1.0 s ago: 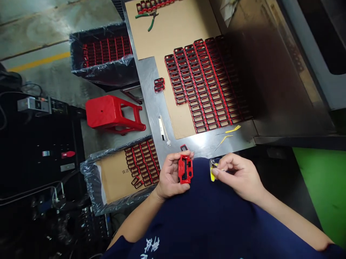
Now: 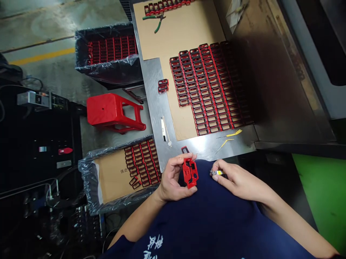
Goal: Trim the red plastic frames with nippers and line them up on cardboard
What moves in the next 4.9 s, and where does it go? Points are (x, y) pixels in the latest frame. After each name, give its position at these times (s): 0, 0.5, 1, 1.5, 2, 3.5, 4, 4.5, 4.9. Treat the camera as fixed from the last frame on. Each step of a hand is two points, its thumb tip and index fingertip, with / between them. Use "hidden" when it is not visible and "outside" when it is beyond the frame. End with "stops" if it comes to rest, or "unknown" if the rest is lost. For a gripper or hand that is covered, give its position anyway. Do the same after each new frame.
metal nippers with yellow lever: (217, 173) (215, 161) (226, 168) (222, 167) (225, 174) (226, 168) (211, 153) (219, 161) (220, 186)
red and black plastic frame: (190, 173) (191, 169) (163, 94) stops
red and black plastic frame: (185, 150) (185, 150) (185, 150) (188, 155) (189, 155) (210, 175) (218, 172) (213, 175) (205, 176)
left hand: (197, 193)/(185, 163) (194, 178)/(186, 155) (169, 96)/(159, 95) (188, 144)/(186, 136) (190, 158)/(188, 147) (218, 192)/(206, 155) (212, 186)/(210, 154) (207, 189)/(202, 161) (207, 188)/(203, 163)
right hand: (214, 175)/(215, 175) (216, 157)/(208, 161) (226, 160)/(219, 164) (220, 160)/(216, 164) (223, 171)/(222, 175) (232, 173)/(221, 165) (215, 153)/(210, 152) (220, 158)/(210, 160) (217, 188)/(215, 184)

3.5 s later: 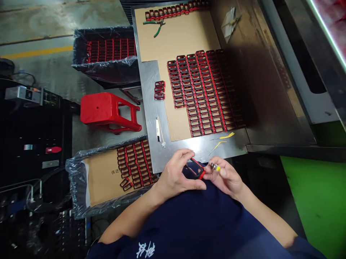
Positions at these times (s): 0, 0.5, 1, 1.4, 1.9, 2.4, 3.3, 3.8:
metal nippers with yellow lever: (215, 168) (203, 153) (209, 160) (210, 185) (207, 182) (207, 181) (206, 182) (204, 184)
red and black plastic frame: (195, 169) (204, 168) (198, 171) (192, 172) (192, 174) (194, 174) stops
left hand: (207, 190)/(197, 155) (202, 185)/(201, 154) (196, 188)/(193, 161) (197, 188)/(194, 162) (200, 197)/(196, 162) (199, 201)/(195, 161) (198, 202)/(196, 162) (197, 203)/(193, 163)
right hand: (221, 171)/(211, 164) (206, 152)/(201, 152) (210, 158)/(201, 160) (207, 187)/(205, 184) (211, 188)/(207, 183) (205, 192)/(203, 188) (205, 191)/(199, 190) (205, 191)/(203, 194)

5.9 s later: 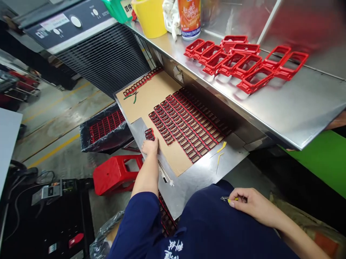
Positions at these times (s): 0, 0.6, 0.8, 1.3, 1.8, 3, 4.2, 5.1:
metal nippers with yellow lever: (228, 199) (228, 198) (227, 198) (229, 197) (214, 184) (220, 201) (215, 202) (214, 203)
red and black plastic frame: (170, 142) (170, 142) (170, 142) (171, 142) (198, 176) (199, 206) (195, 201) (194, 202)
left hand: (155, 139)/(148, 142) (155, 138)/(148, 140) (155, 136)/(147, 138) (173, 145)/(173, 142) (197, 175)/(194, 166) (209, 218)/(196, 186) (208, 216)/(187, 184) (209, 216)/(187, 186)
right hand: (228, 202)/(231, 206) (228, 200)/(231, 206) (228, 201)/(229, 206) (232, 199)/(233, 204) (218, 188)/(217, 189) (221, 212)/(217, 211) (214, 211)/(212, 210) (214, 212)/(212, 211)

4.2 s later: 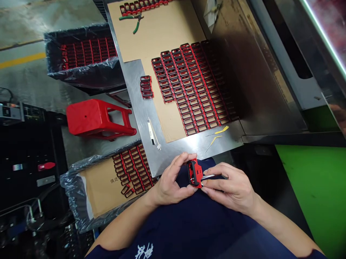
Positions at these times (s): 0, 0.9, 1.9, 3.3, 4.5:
red and black plastic frame: (195, 173) (195, 174) (195, 176) (151, 101) (149, 97)
left hand: (195, 188)/(186, 154) (196, 188)/(187, 156) (196, 190)/(189, 158) (158, 103)/(151, 102) (171, 107)/(171, 111)
right hand: (206, 186)/(204, 185) (206, 187)/(204, 186) (205, 188)/(205, 191) (213, 181)/(212, 184) (218, 177)/(216, 180)

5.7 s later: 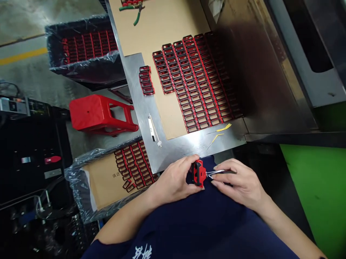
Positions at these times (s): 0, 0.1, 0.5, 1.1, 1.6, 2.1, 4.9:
metal nippers with yellow lever: (215, 173) (214, 175) (212, 177) (212, 177) (211, 179) (206, 182) (309, 181)
green sliding machine door with window: (316, 189) (316, 189) (316, 189) (316, 189) (316, 189) (316, 189) outside
left hand: (202, 188)/(200, 158) (203, 189)/(201, 158) (204, 189)/(200, 158) (204, 189)/(199, 157) (203, 190)/(197, 159) (202, 191)/(197, 160) (306, 234)/(307, 231)
right hand: (215, 179)/(212, 178) (212, 183)/(209, 181) (209, 184)/(207, 183) (208, 184)/(207, 183) (208, 186)/(206, 185) (208, 186)/(212, 190) unknown

